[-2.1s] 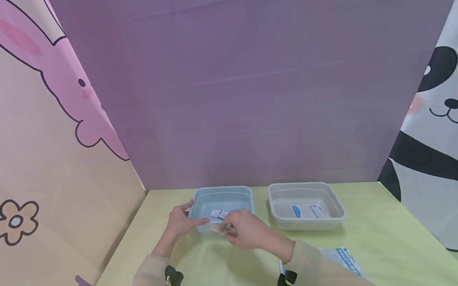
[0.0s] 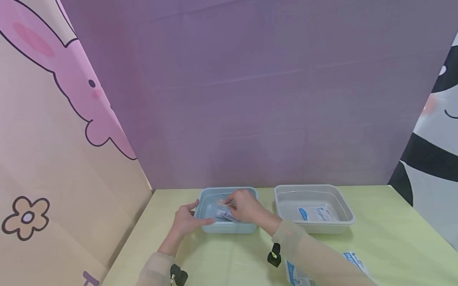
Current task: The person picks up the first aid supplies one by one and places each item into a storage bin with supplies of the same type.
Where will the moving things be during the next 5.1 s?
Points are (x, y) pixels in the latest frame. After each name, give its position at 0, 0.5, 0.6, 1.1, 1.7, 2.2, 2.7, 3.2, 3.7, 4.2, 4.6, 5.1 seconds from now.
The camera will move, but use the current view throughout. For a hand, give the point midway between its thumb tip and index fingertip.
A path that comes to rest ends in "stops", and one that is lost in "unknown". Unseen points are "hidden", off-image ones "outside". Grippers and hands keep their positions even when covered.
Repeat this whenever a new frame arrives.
small clear packet of adhesive bandages: (227, 206) (226, 206) (226, 207) (226, 207) (225, 216) stops
right hand: (237, 203) (236, 204) (236, 205) (235, 204) (236, 205) (238, 201) (242, 199) (247, 199) (253, 199) (258, 198) (264, 196) (271, 196)

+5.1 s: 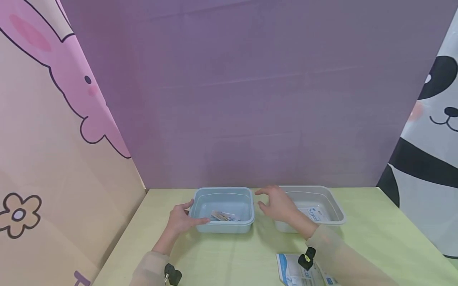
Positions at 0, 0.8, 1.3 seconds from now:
right hand: (265, 196) (277, 197) (283, 198)

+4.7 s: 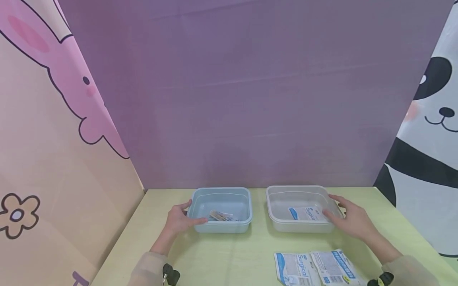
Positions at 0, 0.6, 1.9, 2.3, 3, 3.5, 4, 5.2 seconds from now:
left hand: (208, 208) (208, 207) (218, 193) (238, 197) (264, 211) (285, 226) (293, 234) (301, 249)

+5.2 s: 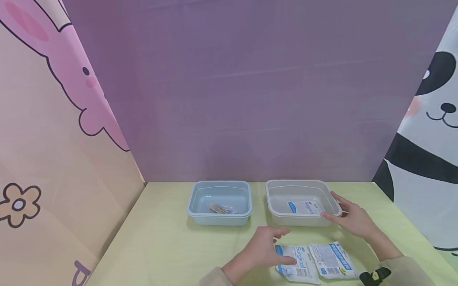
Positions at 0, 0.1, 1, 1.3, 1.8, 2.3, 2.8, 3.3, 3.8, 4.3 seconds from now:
white and blue Surgical dressing packet: (296, 264) (296, 264) (296, 264) (296, 264) (296, 264) (298, 264) (299, 264) (298, 258) (299, 238) (291, 220)
left hand: (299, 242) (300, 242) (305, 251) (307, 253) (309, 259) (309, 261) (307, 262) (306, 255) (304, 237) (297, 219)

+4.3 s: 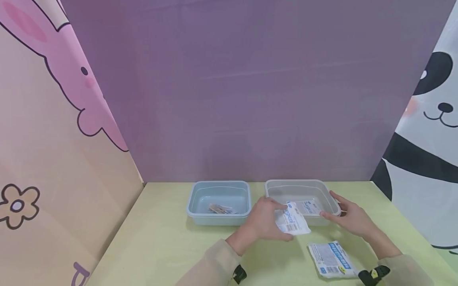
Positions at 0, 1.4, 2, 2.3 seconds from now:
white and blue Surgical dressing packet: (291, 219) (298, 203) (302, 197) (301, 195)
left hand: (296, 219) (303, 202) (307, 197) (307, 195)

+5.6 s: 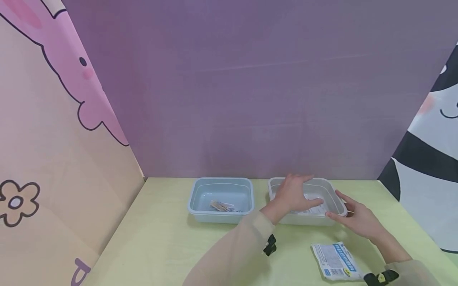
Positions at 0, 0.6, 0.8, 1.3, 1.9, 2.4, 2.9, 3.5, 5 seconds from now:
left hand: (324, 186) (327, 191) (329, 193) (331, 201) (337, 217) (344, 230) (347, 241) (346, 247) (348, 257)

